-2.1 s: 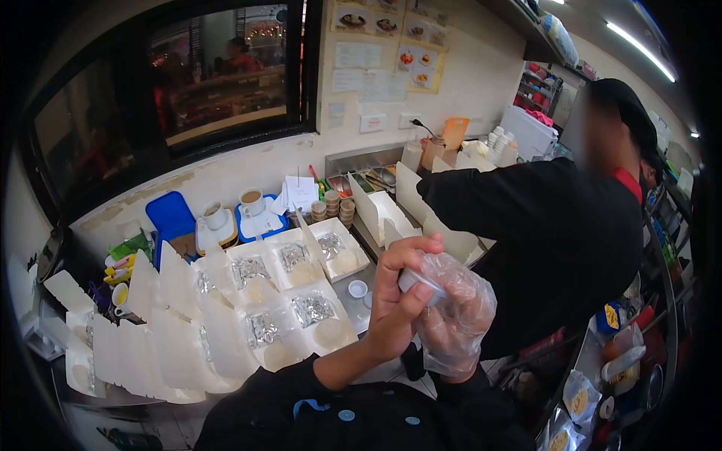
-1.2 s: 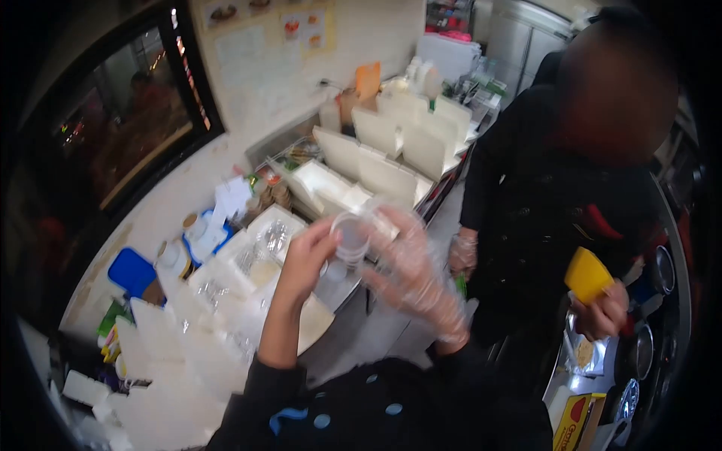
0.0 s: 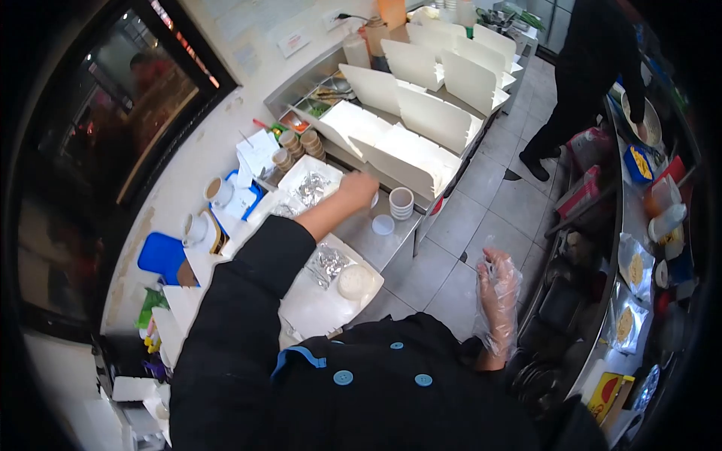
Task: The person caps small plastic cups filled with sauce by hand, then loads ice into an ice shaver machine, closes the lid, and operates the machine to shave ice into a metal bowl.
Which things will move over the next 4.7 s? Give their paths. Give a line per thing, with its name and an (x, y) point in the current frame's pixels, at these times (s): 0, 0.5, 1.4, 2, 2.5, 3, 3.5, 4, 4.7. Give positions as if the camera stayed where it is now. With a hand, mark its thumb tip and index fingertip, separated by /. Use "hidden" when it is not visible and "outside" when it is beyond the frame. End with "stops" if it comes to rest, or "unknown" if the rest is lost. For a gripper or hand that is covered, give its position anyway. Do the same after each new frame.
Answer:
small plastic sauce cup: (371, 200) (117, 221) (120, 305) (133, 290) (150, 276) (143, 272) (125, 290) (171, 284) (506, 236)
metal sauce ladle: hidden hidden (191, 279) (178, 283) (129, 273) (122, 273) (179, 288) hidden hidden
left hand: (365, 200)/(366, 190) (150, 234)/(80, 164) (127, 308)/(115, 301) (140, 294)/(127, 286) (157, 281)/(141, 273) (148, 276)/(134, 271) (129, 296)/(117, 287) (185, 304)/(165, 264) (382, 240)/(382, 219)
right hand: (484, 267)/(487, 254) (386, 200)/(377, 187) (195, 270)/(196, 267) (194, 272)/(192, 271) (138, 260)/(142, 256) (136, 261)/(136, 261) (182, 276)/(183, 274) (185, 270)/(173, 258) (520, 243)/(503, 227)

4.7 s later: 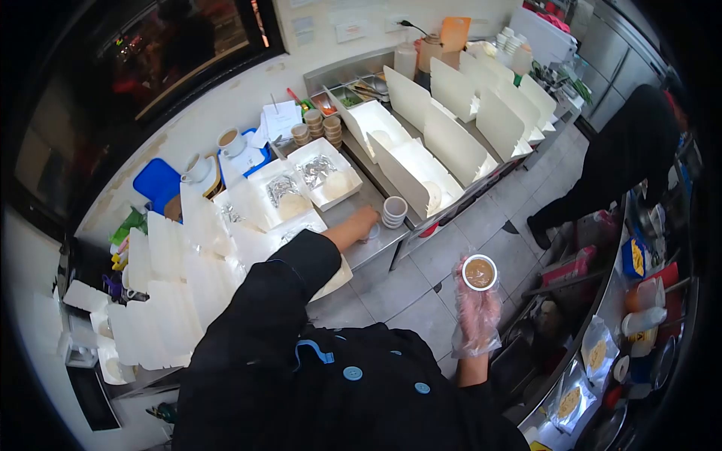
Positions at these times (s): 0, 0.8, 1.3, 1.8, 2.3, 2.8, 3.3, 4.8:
small plastic sauce cup: (479, 273) (418, 257) (384, 251) (369, 239) stops
clear plastic cup lid: (372, 231) (362, 219) (377, 232) (365, 224) (379, 221) (399, 225) (379, 232) (368, 235)
left hand: (365, 240)/(372, 221) (367, 225)/(353, 225) (377, 218)/(381, 231) (366, 213)/(367, 223) (384, 215)/(378, 225) (367, 229)/(364, 219) (377, 233)/(375, 227) (360, 232)/(364, 230)
right hand: (491, 284)/(480, 264) (430, 260)/(414, 248) (395, 254)/(384, 249) (383, 244)/(382, 243) (388, 230)/(388, 230) (410, 229)/(405, 232) (388, 240)/(389, 238) (376, 239)/(379, 231)

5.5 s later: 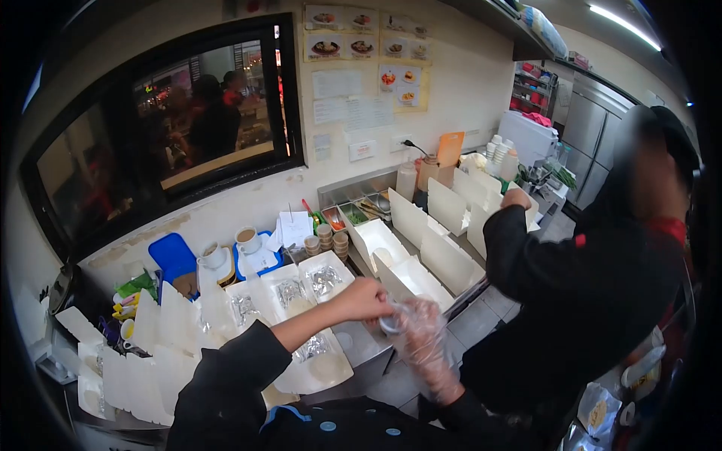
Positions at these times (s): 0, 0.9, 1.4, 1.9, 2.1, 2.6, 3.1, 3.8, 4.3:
small plastic sauce cup: (390, 322) (452, 311) (440, 303) (391, 314) stops
clear plastic cup lid: (390, 319) (452, 307) (440, 299) (391, 312) (395, 311) stops
clear plastic cup lid: (344, 341) (344, 341) (344, 341) (350, 336) (351, 335) (355, 332) (346, 309) (109, 400) hidden
left hand: (390, 310)/(380, 310) (454, 312)/(448, 285) (449, 307)/(447, 280) (392, 326)/(382, 315) (394, 328)/(389, 313) (345, 351)/(355, 332) (360, 332)/(377, 302) (99, 404)/(74, 342) (111, 293)/(105, 290)
right hand: (401, 326)/(401, 308) (454, 316)/(458, 297) (446, 318)/(448, 294) (427, 353)/(433, 335) (410, 371)/(412, 359) (418, 377)/(423, 368) (419, 388)/(423, 390) (401, 404)/(403, 401) (297, 395)/(301, 395)

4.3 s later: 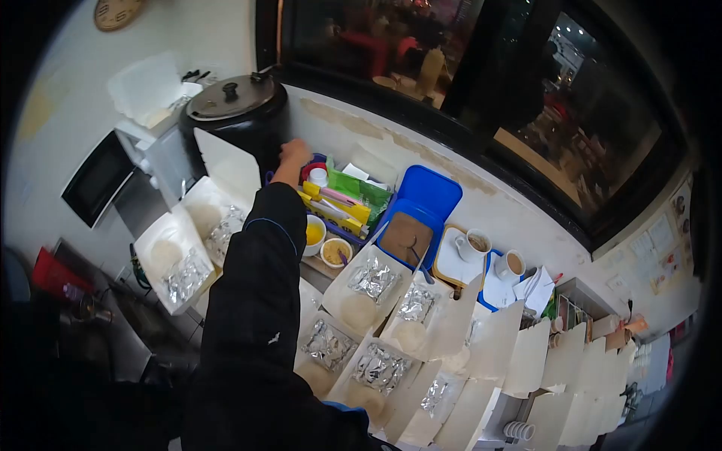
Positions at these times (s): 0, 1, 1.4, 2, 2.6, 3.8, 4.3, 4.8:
tall stack of white plastic cups: (318, 177) (317, 178) (314, 172) outside outside outside (523, 340) (314, 174)
left hand: (309, 159)/(301, 146) (327, 184)/(317, 178) (322, 161)/(312, 157) outside/(554, 430) outside outside (533, 376)/(557, 324) (319, 181)/(312, 165)
right hand: (404, 415)/(407, 418) (414, 422)/(415, 421) (434, 437)/(436, 435) outside outside outside outside outside

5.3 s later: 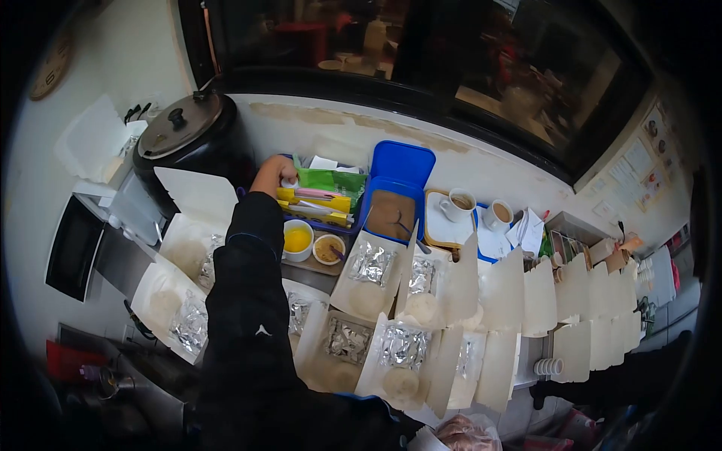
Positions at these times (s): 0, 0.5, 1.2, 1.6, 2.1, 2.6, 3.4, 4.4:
short stack of white plastic cups: (523, 414) (499, 423) outside (567, 437) (583, 417) (590, 419) (628, 350) (632, 331)
clear plastic pitcher: hidden hidden (587, 181) (587, 181) (581, 190) (664, 287) (665, 333) (673, 334)
left hand: (293, 185)/(293, 184) (369, 186)/(376, 143) outside (587, 162)/(581, 127) (580, 171)/(573, 162) (679, 294)/(673, 294) (675, 327)/(673, 322) (673, 347)/(674, 345)
right hand: outside/(430, 447) (504, 444)/(507, 438) outside (573, 446)/(571, 443) (591, 421)/(586, 421) (595, 421)/(593, 422) (631, 352)/(632, 351) unknown

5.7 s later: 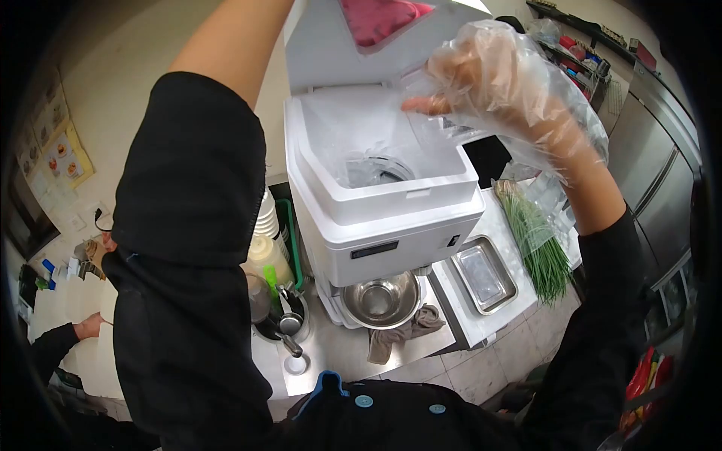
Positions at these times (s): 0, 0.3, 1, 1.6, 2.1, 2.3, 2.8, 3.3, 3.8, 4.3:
clear plastic pitcher: hidden (543, 197) (485, 304) (486, 277) stops
white ice shaver lid: hidden (392, 60) (406, 168) (415, 169) (409, 178) stops
pink cloth: hidden (380, 53) (412, 121) (395, 135) stops
round metal bowl: (380, 298) (380, 298) (380, 298) (380, 298) (401, 302) (459, 323) (516, 192) (508, 147) (467, 317) (384, 298)

